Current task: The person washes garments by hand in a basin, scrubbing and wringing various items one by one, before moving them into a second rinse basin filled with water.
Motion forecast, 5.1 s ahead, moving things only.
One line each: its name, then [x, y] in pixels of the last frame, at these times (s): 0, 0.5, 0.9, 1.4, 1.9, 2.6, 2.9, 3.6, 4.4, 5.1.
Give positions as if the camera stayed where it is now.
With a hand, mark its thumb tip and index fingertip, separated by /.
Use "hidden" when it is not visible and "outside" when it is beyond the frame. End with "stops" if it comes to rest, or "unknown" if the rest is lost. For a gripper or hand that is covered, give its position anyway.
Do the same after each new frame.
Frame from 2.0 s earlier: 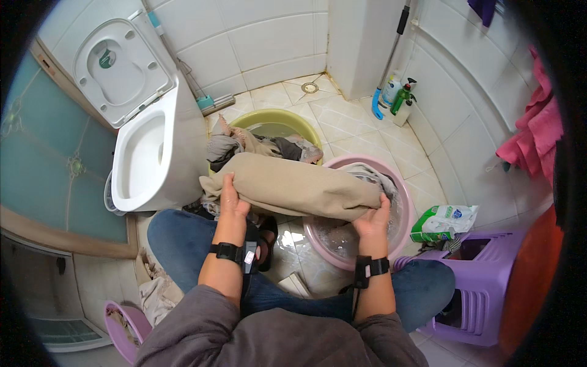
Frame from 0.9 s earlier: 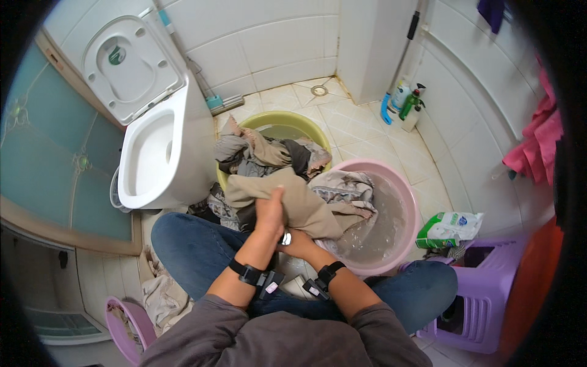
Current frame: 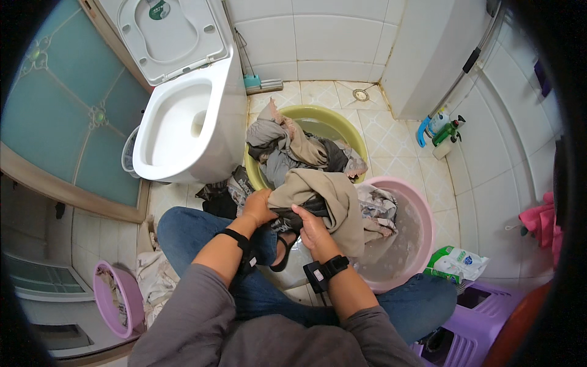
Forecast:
beige and dark patchwork cloth: [321, 202] [359, 185] [430, 237] [395, 236] [377, 226] [375, 238] [372, 238] [366, 239] [369, 236] [382, 235]
left hand: [277, 218]/[275, 191] [326, 173]/[325, 166] [449, 216]/[460, 216] [402, 235]/[415, 220] [360, 222]/[367, 203] [360, 238]/[373, 217] [358, 232]/[372, 217] [360, 225]/[368, 217] [361, 226]/[369, 207] [380, 219]/[380, 214]
right hand: [295, 205]/[294, 201] [371, 197]/[360, 182] [379, 235]/[393, 212] [384, 236]/[392, 227] [386, 244]/[406, 234] [367, 258]/[398, 240] [366, 255]/[396, 240] [361, 257]/[374, 250] [378, 254]/[389, 248] [381, 256]/[402, 244]

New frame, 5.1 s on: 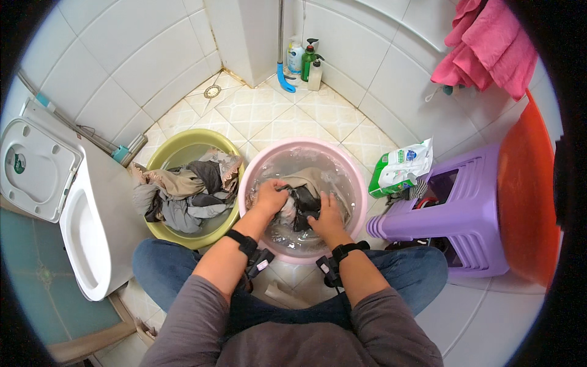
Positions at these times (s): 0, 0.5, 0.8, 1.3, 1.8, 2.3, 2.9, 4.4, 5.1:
beige and dark patchwork cloth: [303, 200] [304, 194] [304, 192] [308, 193] [308, 192] [298, 192] [302, 176] stops
light pink plastic basin: [303, 200] [303, 200] [303, 200] [303, 200] [303, 200] [303, 200] [299, 198] [323, 177] [307, 181]
left hand: [284, 192]/[282, 187] [299, 207]/[305, 186] [297, 211]/[302, 188] [295, 209]/[300, 196] [295, 211]/[296, 201] [289, 215]/[293, 204] [259, 218]/[253, 218] [294, 208]/[279, 211] [239, 237]/[242, 240]
right hand: [313, 219]/[326, 194] [301, 218]/[318, 194] [297, 221]/[312, 201] [294, 220]/[307, 211] [295, 215]/[308, 209] [302, 223]/[308, 208] [336, 227]/[358, 225] [358, 212]/[359, 212] [267, 223]/[266, 225]

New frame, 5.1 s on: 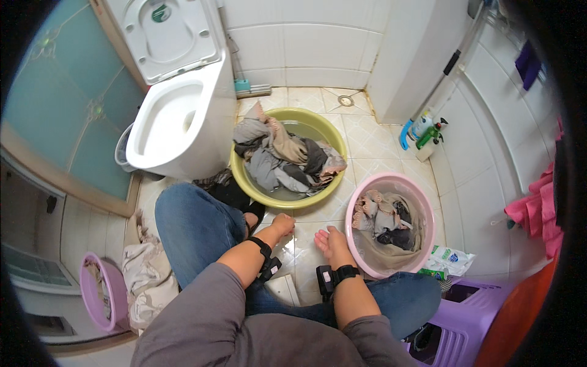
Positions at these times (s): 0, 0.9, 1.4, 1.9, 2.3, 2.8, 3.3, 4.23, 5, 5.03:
yellow-green plastic basin: [289, 158] [302, 156] [292, 160] [296, 163] [295, 184] [290, 193] stops
grey patchwork cloth with lace trim: [283, 156] [283, 156] [283, 156] [283, 156] [283, 156] [284, 191] [291, 199] stops
left hand: [295, 221]/[294, 225] [295, 199]/[290, 201] [266, 209]/[265, 212] [260, 205]/[259, 207] [259, 187]/[258, 187] [263, 173]/[254, 153] [276, 187]/[278, 167] [283, 197]/[282, 176] [287, 183]/[280, 169] [286, 183]/[279, 170]
right hand: [328, 226]/[324, 228] [293, 197]/[290, 203] [300, 201]/[296, 204] [300, 208]/[297, 211] [299, 234]/[296, 238] [288, 242]/[286, 247] [315, 198]/[329, 186] [294, 202]/[310, 184] [303, 189]/[310, 187] [305, 189]/[312, 187]

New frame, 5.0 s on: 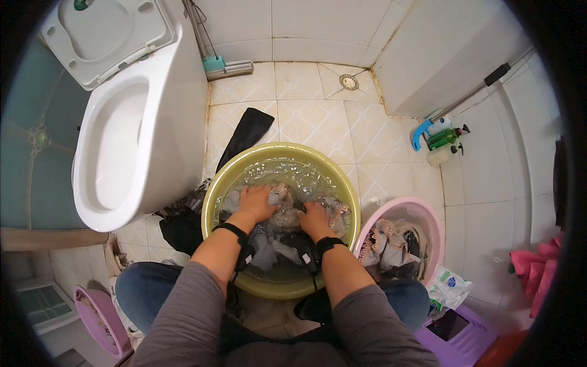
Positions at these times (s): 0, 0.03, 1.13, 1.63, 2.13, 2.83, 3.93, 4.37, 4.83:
grey patchwork cloth with lace trim: [283, 220] [282, 223] [279, 243] [283, 215] [284, 211] [276, 289] [295, 237] [297, 225] [308, 242]
left hand: [277, 207]/[268, 187] [276, 208]/[267, 188] [278, 247]/[280, 220] [281, 232]/[280, 206] [284, 205]/[279, 191] [257, 223]/[252, 228] [289, 247]/[294, 222] [294, 240]/[296, 218] [297, 235]/[293, 214]
right hand: [298, 213]/[305, 205] [300, 213]/[307, 205] [291, 254]/[305, 228] [290, 239]/[305, 216] [289, 215]/[308, 204] [297, 238]/[301, 232] [291, 260]/[303, 234] [292, 257]/[305, 230] [324, 224]/[321, 226]

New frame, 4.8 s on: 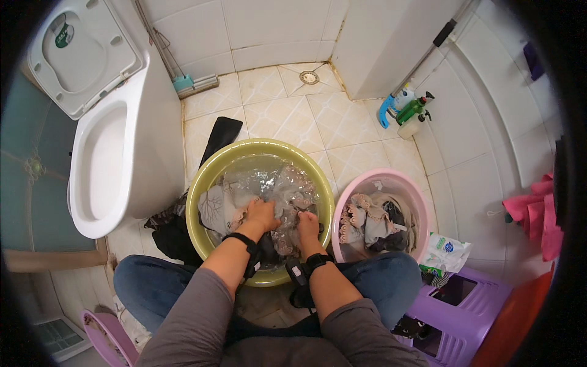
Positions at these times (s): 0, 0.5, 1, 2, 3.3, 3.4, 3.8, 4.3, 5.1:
grey patchwork cloth with lace trim: [273, 216] [261, 214] [231, 221] [267, 205] [261, 231] [260, 231] [255, 201] [262, 193] [245, 218]
left hand: [277, 224]/[271, 205] [244, 208]/[246, 197] [194, 192]/[193, 173] [236, 169]/[248, 160] [286, 198]/[278, 198] [277, 187]/[272, 189] [217, 162]/[218, 169] [237, 210]/[225, 194] [198, 188]/[198, 187]
right hand: [303, 211]/[300, 214] [294, 212]/[298, 212] [271, 228]/[299, 176] [307, 148]/[285, 147] [276, 165]/[262, 172] [276, 166]/[262, 172] [288, 155]/[267, 156] [308, 143]/[279, 140] [265, 216]/[275, 183]

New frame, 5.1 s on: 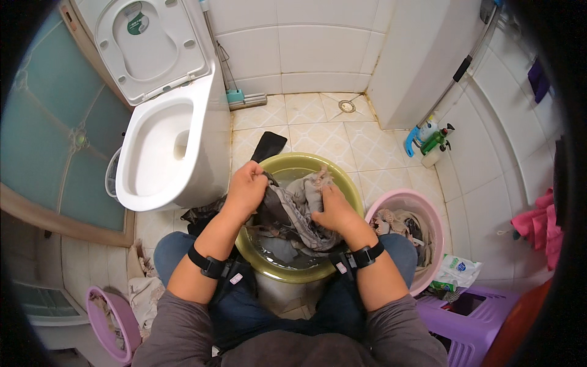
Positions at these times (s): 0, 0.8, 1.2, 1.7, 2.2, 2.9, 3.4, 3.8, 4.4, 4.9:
grey patchwork cloth with lace trim: [295, 211] [288, 198] [307, 205] [308, 209] [296, 217] [309, 209] [302, 213] [300, 217] [309, 212] [302, 215]
left hand: [261, 179]/[261, 178] [246, 149]/[252, 149] [277, 202]/[279, 182] [280, 196]/[280, 185] [290, 177]/[287, 176] [289, 186]/[293, 170] [321, 210]/[306, 186] [308, 179]/[300, 178] [322, 201]/[324, 182] [306, 175]/[301, 175]
right hand: [311, 212]/[322, 187] [313, 194]/[307, 194] [352, 168]/[333, 163] [348, 166]/[335, 169] [310, 210]/[314, 185] [345, 176]/[338, 175] [339, 163]/[309, 166] [318, 168]/[303, 169] [338, 162]/[315, 165] [314, 173]/[301, 173]

